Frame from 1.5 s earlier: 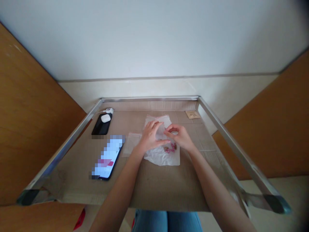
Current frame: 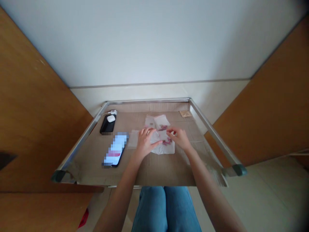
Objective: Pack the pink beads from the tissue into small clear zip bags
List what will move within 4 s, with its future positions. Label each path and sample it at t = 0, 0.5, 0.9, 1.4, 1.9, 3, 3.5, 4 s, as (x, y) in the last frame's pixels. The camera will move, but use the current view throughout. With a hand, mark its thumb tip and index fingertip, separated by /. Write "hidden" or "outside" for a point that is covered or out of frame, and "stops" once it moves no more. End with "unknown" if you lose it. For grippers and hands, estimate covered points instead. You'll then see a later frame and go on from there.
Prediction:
small clear zip bag: (160, 136) (159, 146) stops
left hand: (162, 142)/(157, 131) (162, 148)/(158, 140) (164, 152)/(160, 142) (163, 151)/(159, 142) (163, 152)/(159, 143) (164, 153)/(159, 143) (163, 153)/(160, 143) (165, 154)/(160, 143)
right hand: (167, 133)/(167, 132) (166, 145)/(167, 146) (164, 146)/(164, 146) (166, 145)/(167, 146) (164, 145)/(165, 145) (165, 145)/(165, 145) (163, 147)/(163, 147) (166, 145)/(165, 145)

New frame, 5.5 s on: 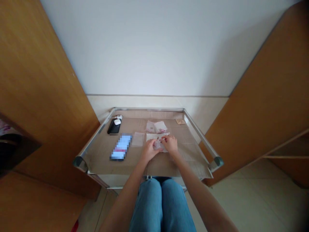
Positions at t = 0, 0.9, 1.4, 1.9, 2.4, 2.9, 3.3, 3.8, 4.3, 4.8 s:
left hand: (162, 150)/(158, 141) (161, 148)/(157, 140) (160, 146)/(157, 141) (160, 146)/(157, 141) (162, 147)/(157, 141) (161, 147)/(156, 140) (158, 146)/(156, 140) (158, 145)/(151, 135) (155, 141)/(155, 140) (153, 140)/(154, 144)

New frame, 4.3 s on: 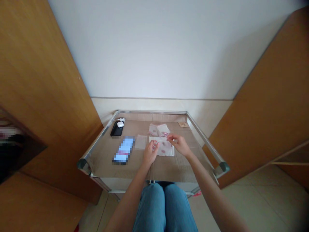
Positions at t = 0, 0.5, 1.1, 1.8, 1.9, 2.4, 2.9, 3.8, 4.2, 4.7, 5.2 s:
small clear zip bag: (163, 145) (160, 151) (159, 152) (159, 155) (159, 155) (159, 156) (159, 156) (160, 148) (163, 128) (153, 129) (155, 130)
left hand: (157, 144)/(157, 143) (156, 143)/(157, 147) (156, 143)/(156, 148) (159, 146)/(158, 149) (159, 146)/(158, 150) (160, 147)/(159, 150) (160, 147)/(160, 149) (154, 141)/(152, 141) stops
right hand: (169, 139)/(167, 138) (165, 144)/(164, 141) (164, 146)/(163, 142) (162, 147)/(163, 143) (162, 147)/(163, 142) (161, 147)/(162, 142) (161, 147)/(162, 144) (161, 147)/(160, 138) (166, 128)/(167, 123) (155, 128)/(153, 123) (170, 139)/(170, 140)

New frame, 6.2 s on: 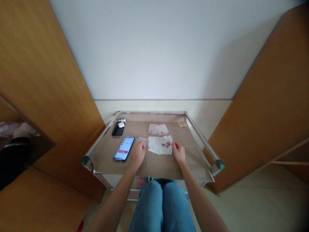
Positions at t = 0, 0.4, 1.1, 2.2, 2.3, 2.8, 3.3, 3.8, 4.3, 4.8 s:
small clear zip bag: (142, 142) (142, 143) (151, 143) (160, 148) stops
left hand: (143, 146)/(145, 146) (144, 147)/(147, 145) (149, 151)/(155, 138) (164, 154)/(160, 144) (165, 153)/(160, 144) stops
right hand: (172, 142)/(171, 146) (173, 142)/(171, 147) (173, 142)/(171, 147) (168, 146)/(169, 147) (168, 146)/(168, 147) (166, 146)/(166, 146) (168, 145)/(168, 145) (168, 147)/(168, 147) (165, 147)/(165, 146) (168, 146)/(168, 145)

